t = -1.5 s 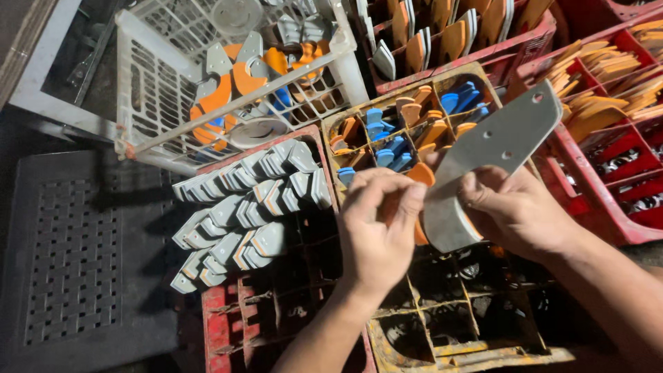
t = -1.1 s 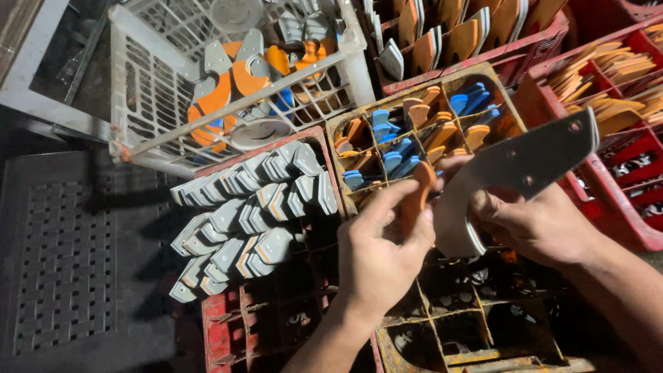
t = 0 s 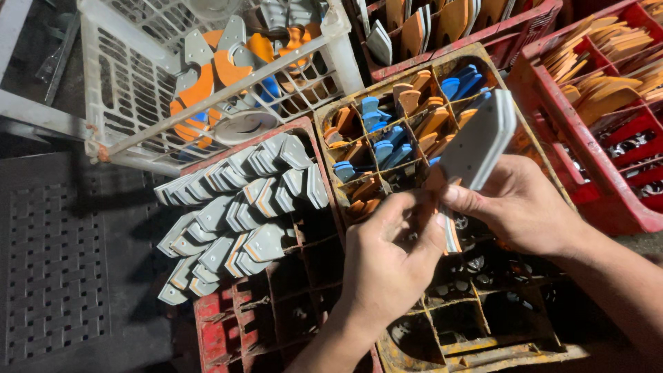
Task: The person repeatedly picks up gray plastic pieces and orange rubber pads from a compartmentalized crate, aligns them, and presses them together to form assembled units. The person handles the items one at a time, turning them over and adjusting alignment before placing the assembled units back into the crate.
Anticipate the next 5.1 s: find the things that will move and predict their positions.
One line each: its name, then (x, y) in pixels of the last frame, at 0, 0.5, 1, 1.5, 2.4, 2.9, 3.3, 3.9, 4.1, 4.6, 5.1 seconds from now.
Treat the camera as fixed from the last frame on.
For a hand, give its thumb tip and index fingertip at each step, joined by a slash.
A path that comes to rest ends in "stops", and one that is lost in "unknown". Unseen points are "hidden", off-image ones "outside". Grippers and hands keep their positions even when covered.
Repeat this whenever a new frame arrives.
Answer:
gray hook-shaped plastic plate stack: (469, 166) (462, 168) (465, 165) (470, 167) (431, 166) (479, 163) (486, 175) (445, 176) (449, 174) (450, 178) (445, 179)
curved orange rubber pad: (432, 199) (438, 202) (444, 201) (443, 203) (444, 208) (455, 216) (452, 209) (439, 212) stops
left hand: (441, 217)/(433, 200) (442, 214)/(440, 200) (445, 221)/(442, 196) (449, 222)/(445, 199) (435, 229)/(414, 192) (470, 249)/(445, 219) (472, 235)/(474, 221) (459, 226)/(458, 236) (462, 226)/(466, 227) (462, 232)/(470, 219) (457, 237)/(467, 221)
right hand: (449, 195)/(436, 188) (447, 197)/(435, 183) (451, 197)/(442, 183) (458, 199)/(448, 183) (460, 188)/(446, 178) (489, 181)/(462, 172) (460, 205)/(442, 186) (470, 282)/(423, 168) (454, 282)/(421, 171) (455, 279)/(432, 180) (469, 222)/(426, 164)

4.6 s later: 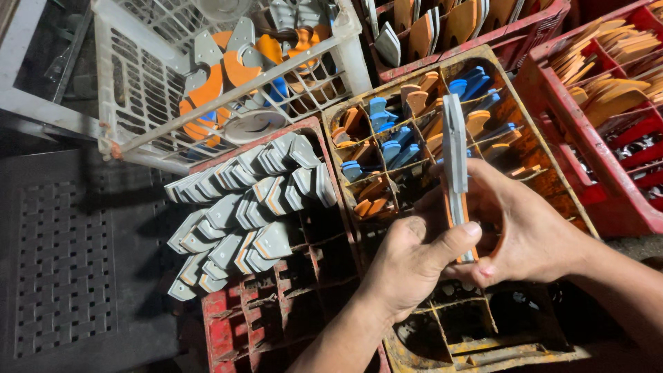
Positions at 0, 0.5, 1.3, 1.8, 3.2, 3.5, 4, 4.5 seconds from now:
gray hook-shaped plastic plate stack: (457, 176) (451, 177) (475, 181) (474, 187) (547, 223) (545, 229) (529, 205) (519, 183)
curved orange rubber pad: (449, 212) (444, 213) (455, 218) (460, 224) (521, 264) (515, 265) (508, 241) (501, 220)
left hand: (469, 229)/(476, 217) (463, 234)/(473, 220) (476, 237)/(477, 228) (481, 241)/(484, 236) (508, 215)/(536, 240) (499, 203)/(535, 230) (550, 256)/(553, 253) (528, 231)/(525, 193)
right hand: (461, 277)/(438, 178) (476, 220)/(432, 163) (463, 207)/(445, 193) (497, 201)/(446, 183) (617, 130)/(541, 217) (608, 138)/(530, 207) (596, 131)/(528, 183) (502, 209)/(482, 181)

